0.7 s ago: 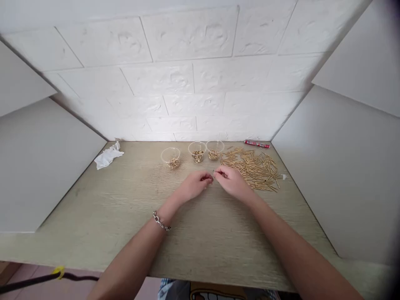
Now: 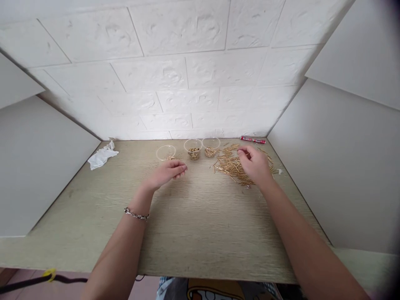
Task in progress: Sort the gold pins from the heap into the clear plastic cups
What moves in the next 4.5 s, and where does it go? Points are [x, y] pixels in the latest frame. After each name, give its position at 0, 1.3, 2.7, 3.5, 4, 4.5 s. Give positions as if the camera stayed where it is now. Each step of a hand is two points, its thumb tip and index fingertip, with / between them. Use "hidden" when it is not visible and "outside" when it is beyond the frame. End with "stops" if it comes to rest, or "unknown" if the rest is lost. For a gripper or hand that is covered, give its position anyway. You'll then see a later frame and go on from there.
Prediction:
left hand: [188, 168]/[186, 173] [231, 216]/[229, 218] [231, 204]/[226, 209] stops
right hand: [240, 152]/[236, 151] [233, 170]/[227, 171] [233, 176]/[220, 174] [235, 166]/[233, 168] [234, 165]/[232, 168] [239, 164]/[235, 166]

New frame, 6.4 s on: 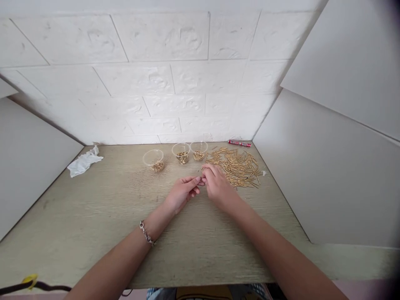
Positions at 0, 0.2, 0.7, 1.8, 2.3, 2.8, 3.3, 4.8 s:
right hand: [205, 178]/[201, 180] [203, 179]/[200, 180] [203, 178]/[199, 180] [196, 178]/[195, 179] [200, 181]/[197, 182] [200, 178]/[199, 179] [201, 179]/[199, 180] [202, 181]/[200, 184]

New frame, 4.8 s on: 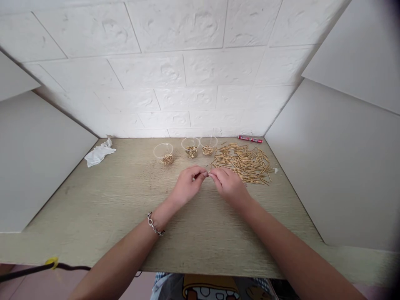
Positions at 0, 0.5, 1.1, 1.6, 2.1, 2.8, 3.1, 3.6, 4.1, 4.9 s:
gold pin: [208, 174] [208, 174] [207, 174] [208, 176] [206, 177] [206, 174] [212, 140] hidden hidden hidden
left hand: [206, 173]/[209, 178] [207, 173]/[209, 179] [207, 172]/[210, 181] [201, 170]/[202, 183] [201, 170]/[202, 181] [205, 178]/[208, 166] [203, 175]/[208, 172] [205, 173]/[201, 181] [204, 170]/[199, 181] [204, 167]/[205, 168]
right hand: [211, 175]/[209, 178] [210, 173]/[209, 177] [209, 177]/[206, 176] [209, 176]/[210, 181] [208, 177]/[209, 181] [207, 175]/[208, 182] [214, 141]/[212, 141] [208, 147]/[206, 139] [209, 150]/[206, 143] [217, 165]/[215, 164]

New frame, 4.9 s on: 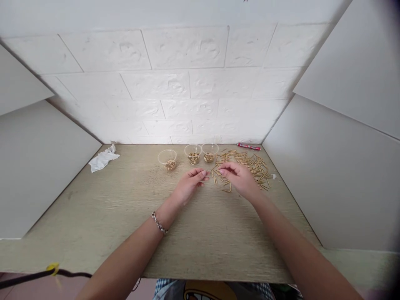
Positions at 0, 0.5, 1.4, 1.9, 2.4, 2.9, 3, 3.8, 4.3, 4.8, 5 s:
gold pin: [218, 171] [214, 175] [215, 177] [213, 178] [212, 179] [212, 179] [213, 180] [212, 180] [209, 183] stops
left hand: [208, 172]/[208, 174] [212, 176]/[212, 177] [215, 180]/[214, 180] [213, 180]/[214, 182] [209, 181]/[211, 185] [208, 180]/[210, 185] [208, 181]/[211, 185] [212, 182]/[216, 185] [211, 186]/[214, 189] stops
right hand: [220, 171]/[218, 170] [217, 177]/[213, 175] [219, 177]/[217, 178] [219, 178]/[214, 179] [217, 180]/[213, 182] [216, 181]/[213, 182] [216, 182]/[212, 183] [214, 180]/[212, 183] [211, 185]/[211, 188] stops

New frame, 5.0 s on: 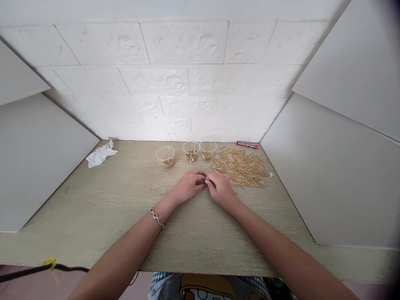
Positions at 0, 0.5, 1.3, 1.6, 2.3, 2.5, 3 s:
gold pin: [206, 181] [205, 180] [208, 173] [210, 175] [168, 154] hidden hidden
left hand: [207, 185]/[210, 185] [206, 184]/[211, 176] [207, 174]/[209, 174] [211, 178]/[215, 176] [168, 153]/[167, 157] [173, 158]/[170, 161] [174, 165]/[170, 168]
right hand: [208, 182]/[207, 185] [207, 182]/[205, 185] [211, 176]/[212, 183] [212, 175]/[215, 184] [212, 178]/[216, 189] [212, 181]/[216, 190] [233, 165]/[234, 170]

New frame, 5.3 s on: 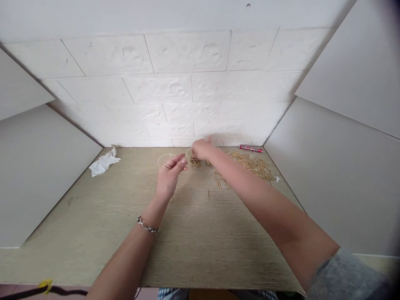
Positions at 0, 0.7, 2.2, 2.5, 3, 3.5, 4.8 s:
gold pin: hidden [191, 154] [219, 183] [216, 180] stops
left hand: [186, 161]/[185, 156] [184, 159]/[185, 165] [217, 182]/[215, 184] [216, 182]/[215, 186] [215, 183]/[215, 187] stops

